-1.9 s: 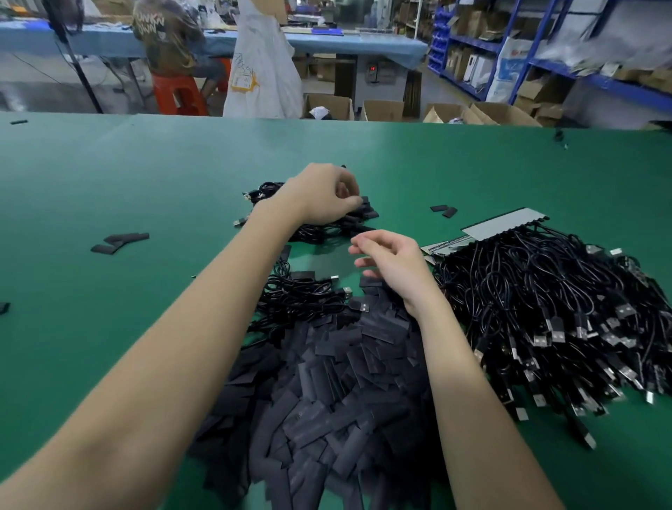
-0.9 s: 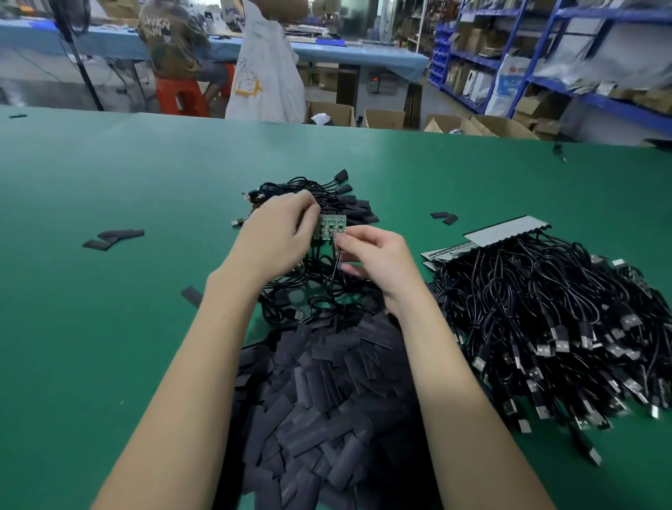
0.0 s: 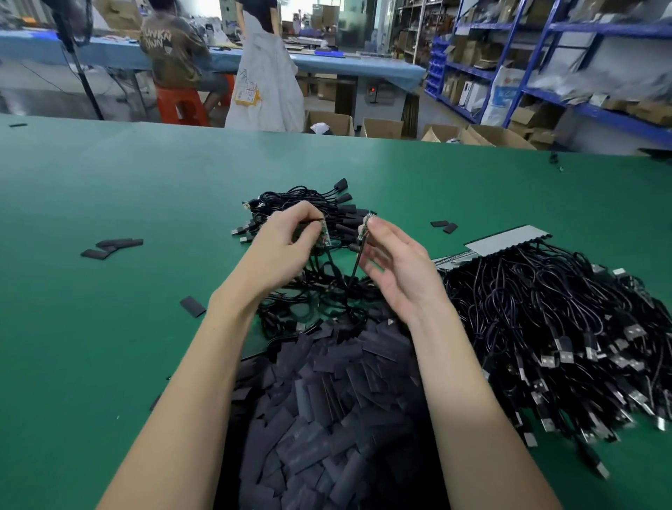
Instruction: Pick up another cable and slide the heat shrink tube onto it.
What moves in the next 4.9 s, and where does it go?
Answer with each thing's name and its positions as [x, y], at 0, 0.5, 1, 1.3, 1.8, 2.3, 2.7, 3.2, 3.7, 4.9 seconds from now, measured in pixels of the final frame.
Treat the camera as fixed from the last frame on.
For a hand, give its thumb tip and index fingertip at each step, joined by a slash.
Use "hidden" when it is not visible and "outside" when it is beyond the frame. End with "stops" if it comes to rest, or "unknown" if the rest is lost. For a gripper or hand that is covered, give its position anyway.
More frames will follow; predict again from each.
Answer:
green circuit board strip with attached cables: [323, 236] [301, 281] [258, 253] stops
black USB cable with small circuit board: [357, 263] [358, 257] [357, 226] [352, 231] [351, 234] [364, 235] [367, 234] [369, 232] [370, 234] [369, 229]
black heat shrink tube: hidden hidden hidden hidden [374, 302] [387, 228] [394, 223] [399, 218] [394, 222] [389, 218]
left hand: [318, 222]/[324, 230] [303, 217]/[306, 192] [360, 230]/[362, 222] [348, 233]/[353, 228] [345, 236]/[350, 231] [359, 239]/[362, 235] [364, 239]/[365, 234] [366, 236]/[366, 233] [367, 238]/[369, 235] [372, 233]/[367, 232]
right hand: [365, 224]/[363, 222] [386, 203]/[387, 205] [372, 224]/[373, 222] [375, 302]/[371, 295] [370, 305]/[373, 301] [377, 236]/[386, 232] [386, 230]/[392, 219] [392, 221]/[396, 212] [395, 226]/[393, 216] [385, 220]/[385, 216]

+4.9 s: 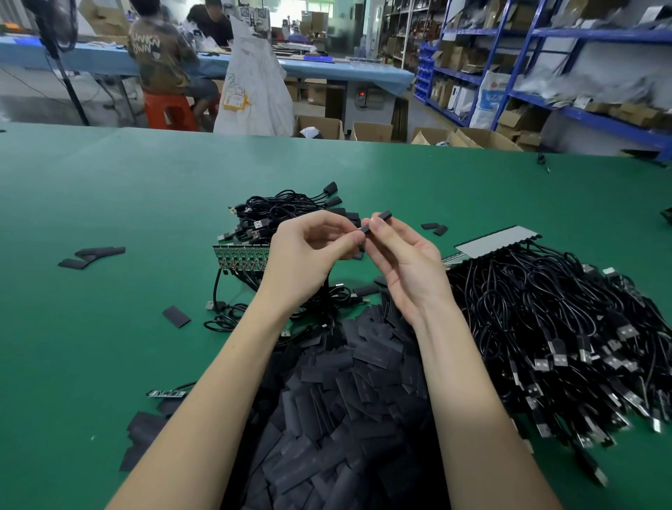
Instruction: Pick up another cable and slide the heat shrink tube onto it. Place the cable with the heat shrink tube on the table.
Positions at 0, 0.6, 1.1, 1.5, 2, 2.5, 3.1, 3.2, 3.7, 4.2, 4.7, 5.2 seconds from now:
green circuit board strip with attached cables: [242, 260] [242, 260] [242, 260] [242, 260] [242, 260] [242, 260] [264, 268] [265, 268] [275, 248] [323, 250] [326, 253] [305, 254]
black USB cable with small circuit board: [357, 232] [358, 233] [368, 246] [360, 209] [341, 153] [313, 201] [295, 209] [295, 209] hidden hidden hidden hidden
black heat shrink tube: [377, 221] [373, 221] [399, 217] [398, 205] [376, 144] hidden hidden hidden hidden hidden hidden hidden
left hand: [360, 237]/[355, 236] [356, 243]/[354, 237] [363, 257]/[366, 251] [347, 211]/[356, 210] [331, 151]/[340, 151] [302, 197]/[313, 198] [275, 198]/[277, 219] [272, 199]/[271, 226] [275, 195]/[282, 228] [322, 220]/[321, 237] [324, 225]/[323, 245] [307, 217]/[306, 242]
right hand: [372, 223]/[373, 219] [369, 222]/[377, 202] [398, 215]/[408, 206] [414, 212]/[395, 220] [380, 233]/[371, 234] [369, 240]/[359, 243] [342, 243]/[339, 245] [326, 247]/[323, 248] [281, 249]/[284, 243] [330, 248]/[333, 240] [327, 254]/[331, 248] [340, 239]/[343, 230]

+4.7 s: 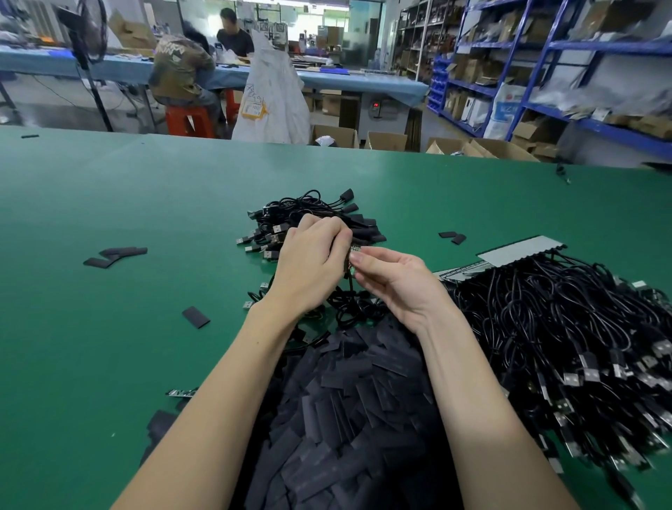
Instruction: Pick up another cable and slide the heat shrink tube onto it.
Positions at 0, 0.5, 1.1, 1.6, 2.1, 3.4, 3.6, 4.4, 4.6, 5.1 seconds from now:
green circuit board strip with attached cables: [350, 257] [328, 257] [321, 314] stops
black USB cable with small circuit board: [352, 280] [363, 275] [366, 275] [357, 280] [356, 267] [361, 284] stops
black heat shrink tube: hidden hidden hidden hidden [350, 317] [397, 231] [400, 229] [410, 223] stops
left hand: [345, 229]/[344, 249] [329, 221]/[326, 246] [370, 233]/[366, 215] [361, 245]/[366, 235] [356, 231]/[366, 215] [378, 243]/[374, 235] [378, 244]/[374, 237] [381, 247]/[380, 241] stops
right hand: [348, 259]/[352, 253] [363, 243]/[366, 235] [373, 233]/[384, 225] [369, 257]/[380, 249] [348, 318]/[349, 317] [390, 241]/[396, 229] [393, 238]/[398, 224] [409, 230]/[408, 216] stops

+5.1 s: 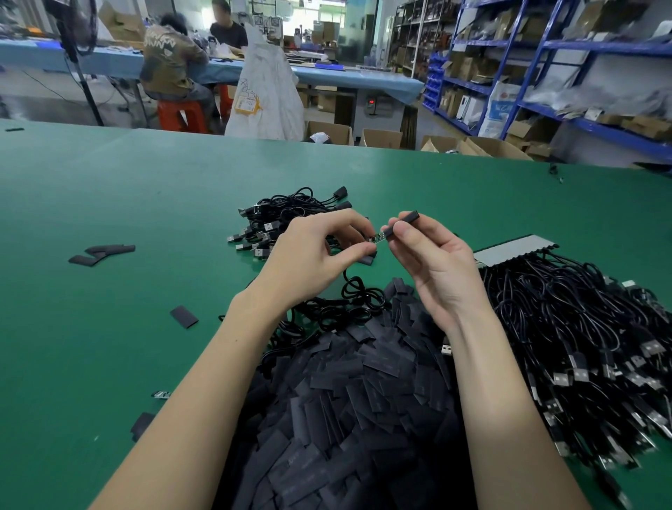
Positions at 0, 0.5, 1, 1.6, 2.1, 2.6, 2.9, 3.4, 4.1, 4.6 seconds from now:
left hand: [372, 246]/[372, 240] [373, 245]/[373, 240] [375, 241]/[372, 236] [378, 243]/[377, 238] [377, 245]/[377, 239] [381, 243]/[380, 233] [374, 245]/[371, 237] [375, 243]/[376, 234] [378, 233]/[375, 229] [377, 235]/[376, 227]
right hand: [400, 229]/[399, 217] [398, 232]/[400, 218] [396, 229]/[401, 215] [401, 230]/[404, 215] [404, 232]/[402, 218] [396, 235]/[396, 221] [410, 226]/[411, 216] [402, 226]/[401, 218] [398, 223]/[395, 216] [394, 218]/[411, 194]

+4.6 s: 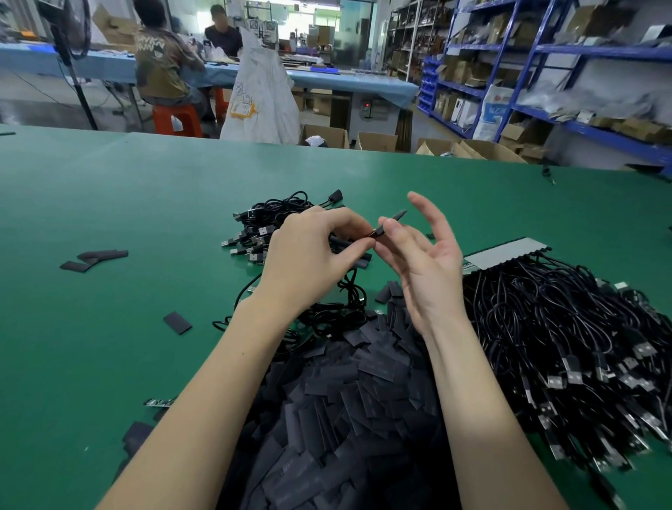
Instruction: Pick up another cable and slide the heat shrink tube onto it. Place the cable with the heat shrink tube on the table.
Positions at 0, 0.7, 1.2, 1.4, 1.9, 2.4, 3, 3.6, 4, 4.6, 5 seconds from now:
green circuit board strip with attached cables: [309, 321] [309, 321] [309, 321] [309, 321] [309, 321] [309, 321] [299, 283] [310, 264] [310, 268] [310, 325] [310, 325]
black USB cable with small circuit board: [351, 284] [346, 285] [352, 276] [347, 272] [327, 166] [304, 198] [294, 205] stops
black heat shrink tube: [390, 223] [383, 225] [402, 221] [401, 216] [354, 169] [337, 195] stops
black USB cable with small circuit board: hidden hidden hidden hidden hidden hidden hidden [329, 289] [331, 291] [344, 274] [364, 255]
left hand: [371, 239]/[371, 231] [367, 237]/[363, 236] [358, 250]/[360, 247] [353, 237]/[357, 237] [330, 154]/[334, 158] [333, 195]/[331, 198] [314, 232]/[312, 257] [327, 260]/[325, 253] [331, 266]/[332, 257] [325, 244]/[325, 230] [369, 257]/[366, 242]
right hand: [388, 222]/[405, 199] [376, 228]/[388, 208] [396, 223]/[414, 202] [393, 225]/[413, 210] [395, 248]/[393, 241] [385, 252]/[381, 247] [304, 269]/[309, 267] [331, 266]/[336, 260] [336, 271]/[334, 262] [363, 236]/[366, 231] [367, 243]/[369, 241]

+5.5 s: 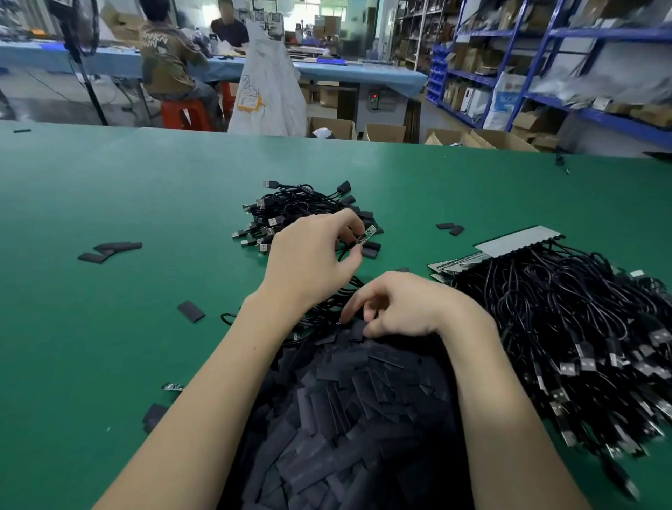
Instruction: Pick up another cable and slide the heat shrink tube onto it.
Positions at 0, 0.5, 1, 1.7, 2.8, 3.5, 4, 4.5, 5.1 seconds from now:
black USB cable with small circuit board: [355, 244] [356, 243] [357, 244] [359, 245] [375, 247] [381, 243] [381, 231] [381, 235] [358, 272]
black heat shrink tube: hidden hidden hidden [379, 301] [411, 224] [404, 235] [409, 221] [404, 221] [399, 221]
left hand: [358, 245]/[361, 233] [356, 245]/[359, 234] [357, 246]/[360, 236] [358, 248]/[362, 237] [371, 252]/[379, 242] [376, 248]/[385, 240] [384, 239]/[381, 232] [382, 239]/[381, 238] [383, 237]/[377, 237]
right hand: [365, 331]/[340, 322] [350, 314]/[349, 304] [372, 308]/[367, 301] [379, 310]/[367, 296] [405, 231]/[418, 213] [405, 239]/[408, 224] [413, 223]/[413, 211] [406, 222]/[407, 210] [403, 222]/[409, 200]

